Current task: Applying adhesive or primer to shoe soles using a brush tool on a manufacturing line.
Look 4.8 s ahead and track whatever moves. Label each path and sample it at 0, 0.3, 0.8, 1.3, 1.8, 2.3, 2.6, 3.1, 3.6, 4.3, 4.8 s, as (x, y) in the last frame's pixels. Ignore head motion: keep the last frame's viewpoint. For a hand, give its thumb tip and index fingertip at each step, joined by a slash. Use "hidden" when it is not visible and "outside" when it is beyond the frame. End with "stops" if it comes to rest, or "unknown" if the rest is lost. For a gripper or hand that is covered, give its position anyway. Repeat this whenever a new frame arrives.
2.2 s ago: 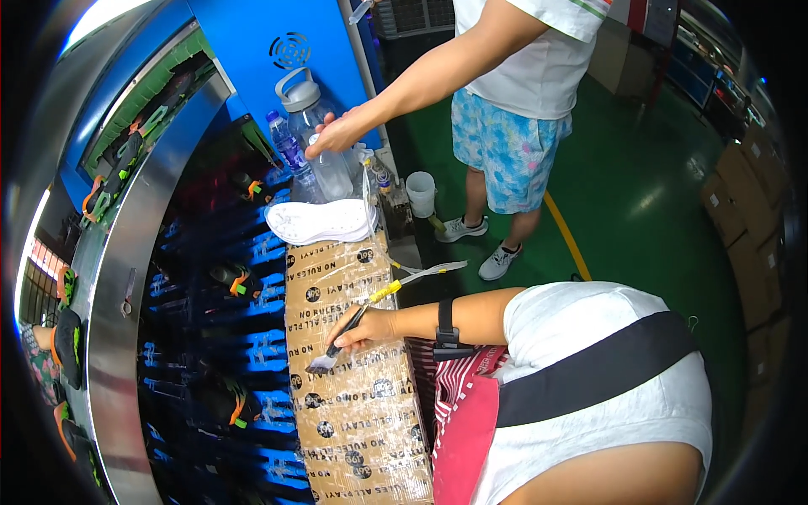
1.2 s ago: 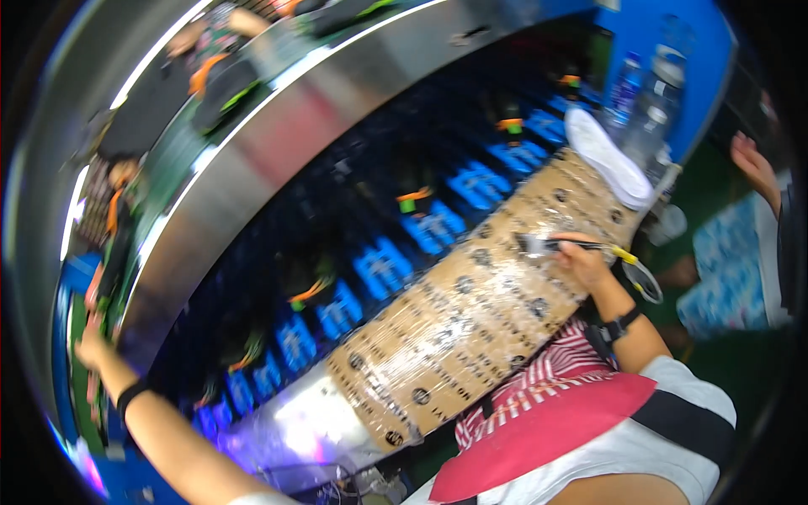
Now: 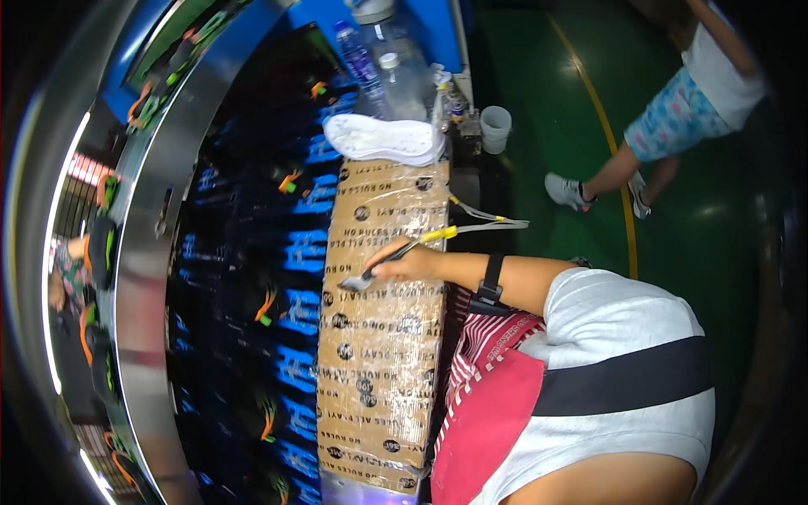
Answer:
glue brush with black handle and feed tube: (391, 256) (385, 269) (385, 269) (386, 275) (393, 260) (389, 361) (399, 410) (410, 421) (428, 426) (431, 422) (425, 413)
black shoe sole with orange and green trim: hidden hidden (354, 393) (353, 386) (358, 392) (366, 402) (371, 395) (371, 400) (349, 416) (334, 452) (324, 461)
right hand: (376, 273)/(368, 271) (370, 286)/(361, 282) (372, 286)/(362, 278) (374, 291)/(364, 285) (382, 273)/(371, 267) (385, 379)/(366, 376) (384, 411)/(365, 410) (398, 424)/(379, 423) (416, 435)/(398, 437) (433, 443)/(413, 447) (432, 434)/(411, 437)

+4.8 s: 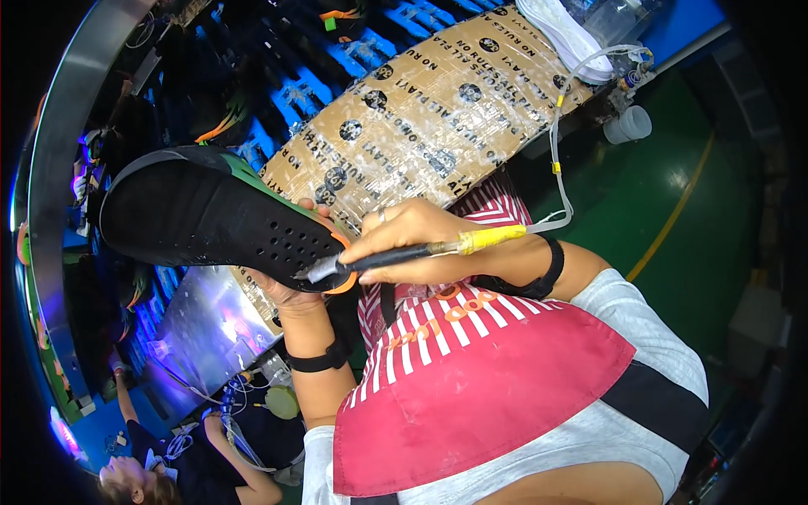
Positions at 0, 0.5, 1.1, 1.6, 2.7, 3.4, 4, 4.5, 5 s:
glue brush with black handle and feed tube: (391, 258) (408, 282) (405, 276) (419, 285) (418, 187) (378, 152) (347, 178) (337, 207) (337, 277)
black shoe sole with orange and green trim: (225, 221) (231, 214) (334, 178) (360, 205) (264, 228) (328, 217) hidden hidden hidden
left hand: (237, 269)/(278, 200) (241, 273)/(293, 203) (282, 226)/(311, 205) (311, 218)/(338, 225) (236, 249)/(259, 206) (286, 249)/(336, 197) unknown
right hand: (374, 289)/(349, 272) (385, 302)/(359, 293) (384, 291)/(360, 284) (399, 298)/(373, 297) (399, 211)/(381, 183) (334, 159)/(332, 141) (308, 185)/(307, 156) (306, 199)/(299, 174) (312, 258)/(292, 242)

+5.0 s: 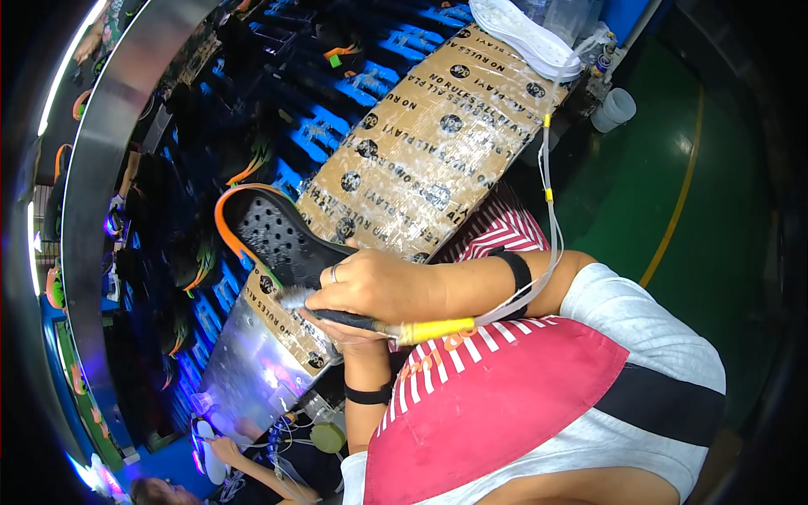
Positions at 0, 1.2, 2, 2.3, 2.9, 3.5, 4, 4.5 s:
glue brush with black handle and feed tube: (353, 321) (384, 312) (412, 330) (415, 334) (419, 330) (409, 319) (393, 262) (398, 237)
black shoe sole with orange and green trim: hidden (233, 301) (348, 248) (373, 261) (363, 288) (340, 290) (362, 272) (349, 282)
right hand: (330, 307)/(311, 297) (374, 343)/(349, 333) (402, 345)/(380, 345) (402, 345)/(379, 349) (408, 331)/(383, 340) (397, 342)/(374, 335) (375, 298)/(366, 285) (372, 255)/(364, 240)

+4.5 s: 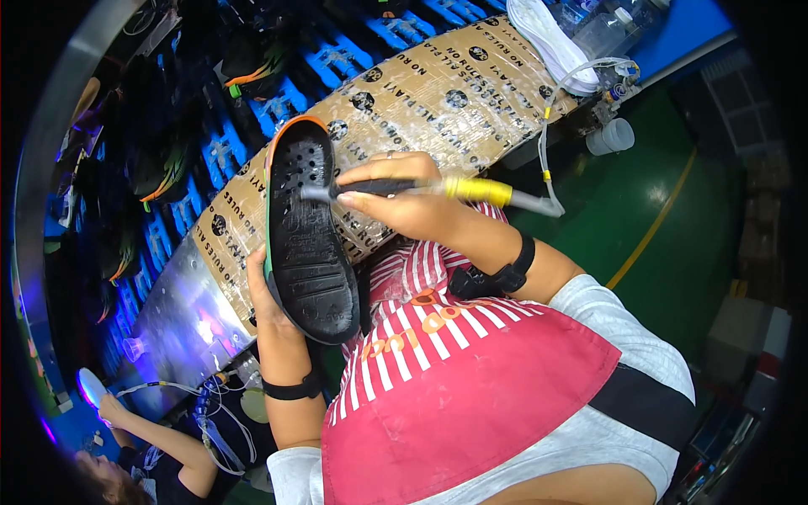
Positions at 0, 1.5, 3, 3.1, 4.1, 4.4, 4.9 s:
glue brush with black handle and feed tube: (381, 188) (380, 173) (408, 162) (405, 160) (432, 150) (439, 157) (367, 196)
black shoe sole with orange and green trim: hidden hidden hidden hidden (257, 227) (271, 216) (310, 223)
left hand: (264, 246)/(301, 226) (82, 426)/(70, 419) unknown
right hand: (348, 202)/(344, 183) (359, 189)/(351, 171) (382, 173)/(378, 152) (381, 171)/(377, 151) (408, 157)/(401, 138) (410, 167)/(401, 149) (335, 199)/(327, 170)

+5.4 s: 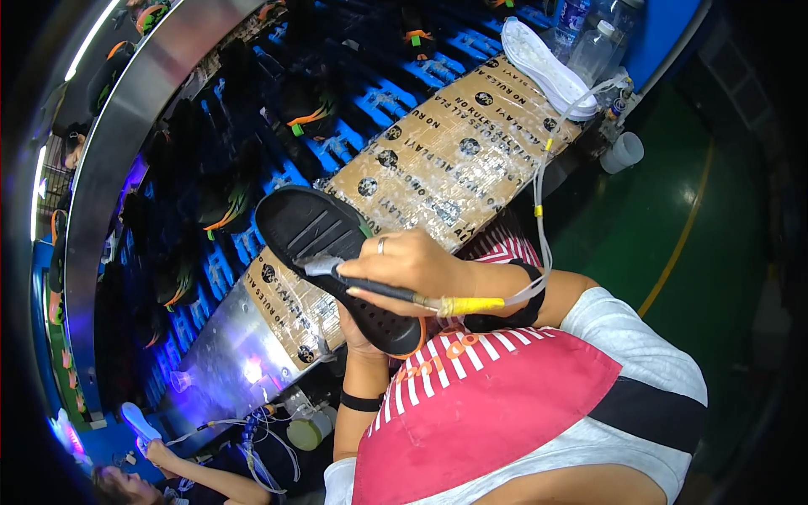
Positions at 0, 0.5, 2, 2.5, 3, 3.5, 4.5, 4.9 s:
glue brush with black handle and feed tube: (381, 289) (386, 331) (402, 314) (409, 323) (417, 320) (406, 281) (393, 215) (363, 227)
black shoe sole with orange and green trim: (338, 269) (302, 262) (309, 236) (361, 250) (365, 264) (280, 247) (327, 270) (358, 262)
left hand: (330, 298)/(367, 263) (309, 293)/(343, 258) (284, 280)/(308, 253) (317, 269)/(340, 259) (324, 274)/(345, 267) (270, 278)/(287, 256) (299, 319)/(336, 264) (316, 312)/(362, 262)
right hand: (360, 293)/(348, 276) (368, 331)/(352, 319) (386, 335)/(363, 327) (393, 338)/(372, 334) (399, 341)/(380, 336) (394, 305)/(373, 290) (356, 235)/(347, 222) (336, 217)/(339, 203)

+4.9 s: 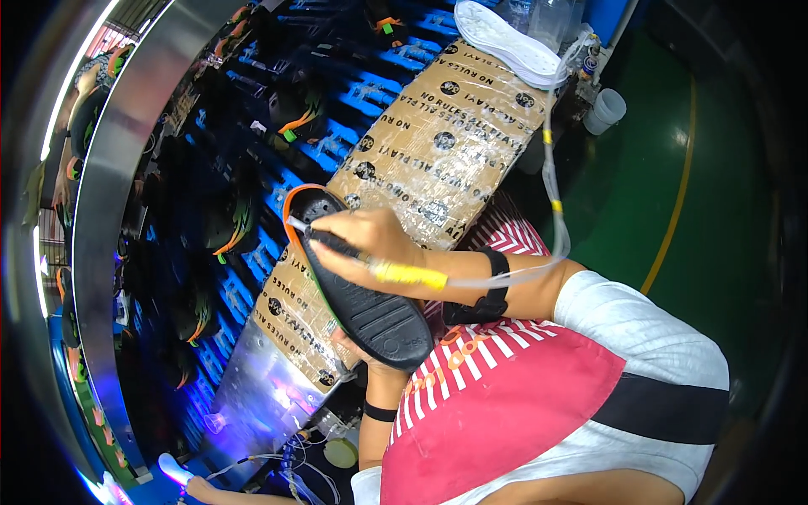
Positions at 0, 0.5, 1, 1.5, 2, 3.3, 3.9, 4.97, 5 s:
glue brush with black handle and feed tube: (347, 250) (345, 265) (348, 284) (355, 324) (355, 307) (390, 344) (401, 342) (418, 344) (420, 346)
black shoe sole with orange and green trim: (356, 280) (347, 285) (340, 286) (325, 273) (307, 284) (244, 308) (325, 267) (360, 320) (358, 322)
left hand: (325, 336)/(361, 279) (329, 333)/(357, 290) (334, 338)/(348, 308) (345, 336)/(341, 314) (291, 339)/(314, 278) (250, 360)/(266, 290) (267, 322)/(299, 279) (312, 308)/(334, 308) (317, 315)/(334, 309)
right hand: (319, 245)/(320, 231) (319, 264)/(316, 247) (323, 293)/(321, 278) (335, 309)/(335, 296) (338, 321)/(324, 310) (379, 366)/(356, 360) (391, 357)/(367, 356) (410, 343)/(385, 352) (413, 343)/(389, 352)

